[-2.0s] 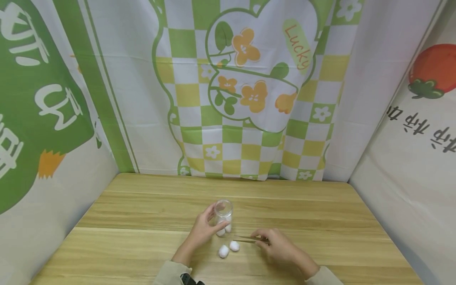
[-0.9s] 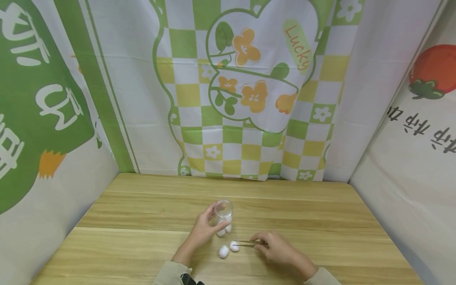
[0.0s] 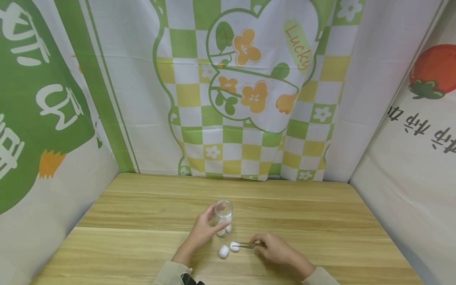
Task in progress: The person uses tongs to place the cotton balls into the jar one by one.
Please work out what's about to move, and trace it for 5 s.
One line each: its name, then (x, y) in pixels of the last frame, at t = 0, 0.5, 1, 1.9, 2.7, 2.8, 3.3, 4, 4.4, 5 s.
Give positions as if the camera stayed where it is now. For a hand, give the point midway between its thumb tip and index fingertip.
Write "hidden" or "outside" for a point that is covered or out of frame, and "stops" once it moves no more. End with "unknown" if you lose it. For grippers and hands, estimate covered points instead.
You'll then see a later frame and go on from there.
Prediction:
metal tweezers: (250, 245) (250, 245) (251, 240) (253, 235) (256, 223) (256, 221) (254, 216) (251, 209) (246, 206) (243, 207)
white cotton ball: (234, 247) (235, 248) (236, 245) (236, 237) (237, 223) (237, 221) (236, 216) (232, 209) (228, 205) (225, 206)
right hand: (245, 244) (246, 243) (246, 240) (248, 234) (250, 222) (250, 221) (250, 215) (246, 209) (242, 206) (238, 207)

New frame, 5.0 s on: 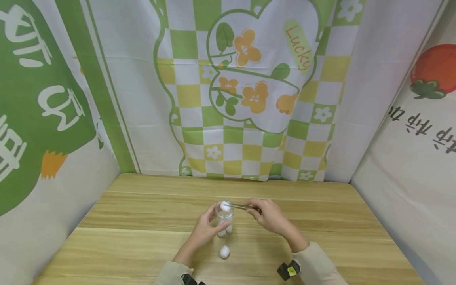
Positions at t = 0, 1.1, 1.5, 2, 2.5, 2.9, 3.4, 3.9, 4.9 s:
metal tweezers: (244, 207) (242, 209) (243, 207) (247, 214) (248, 220) (250, 225) (249, 231) (244, 241) (242, 246)
right hand: (239, 207) (237, 209) (238, 208) (243, 214) (243, 220) (244, 224) (244, 231) (239, 240) (238, 245)

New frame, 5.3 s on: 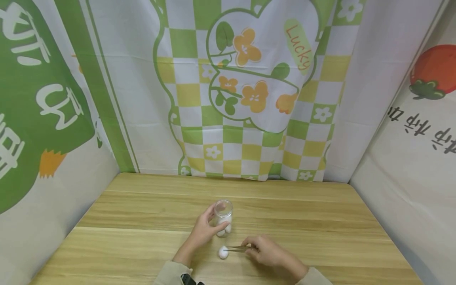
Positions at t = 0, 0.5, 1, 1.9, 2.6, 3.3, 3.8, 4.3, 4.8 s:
metal tweezers: (241, 249) (241, 250) (242, 244) (246, 237) (248, 229) (248, 220) (245, 212) (243, 209) (243, 208)
white cotton ball: (223, 253) (223, 254) (225, 250) (228, 239) (229, 229) (228, 220) (225, 211) stops
right hand: (236, 248) (236, 248) (239, 243) (243, 237) (245, 228) (244, 219) (242, 212) (240, 210) (239, 209)

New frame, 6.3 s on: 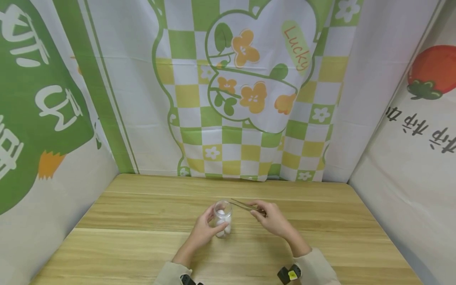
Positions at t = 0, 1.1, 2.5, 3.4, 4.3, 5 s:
metal tweezers: (247, 207) (256, 210) (264, 211) (264, 219) (263, 225) (259, 231)
right hand: (243, 208) (250, 211) (258, 209) (254, 217) (254, 220) (251, 227)

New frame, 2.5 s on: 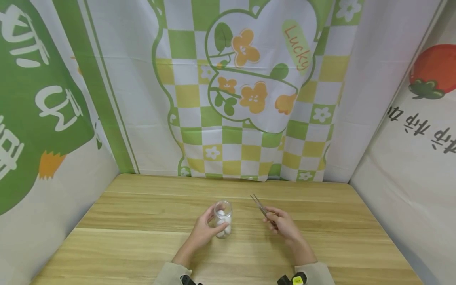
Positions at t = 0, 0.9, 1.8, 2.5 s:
metal tweezers: (264, 211) (264, 220) (263, 226) (259, 231)
right hand: (258, 209) (254, 218) (254, 220) (252, 228)

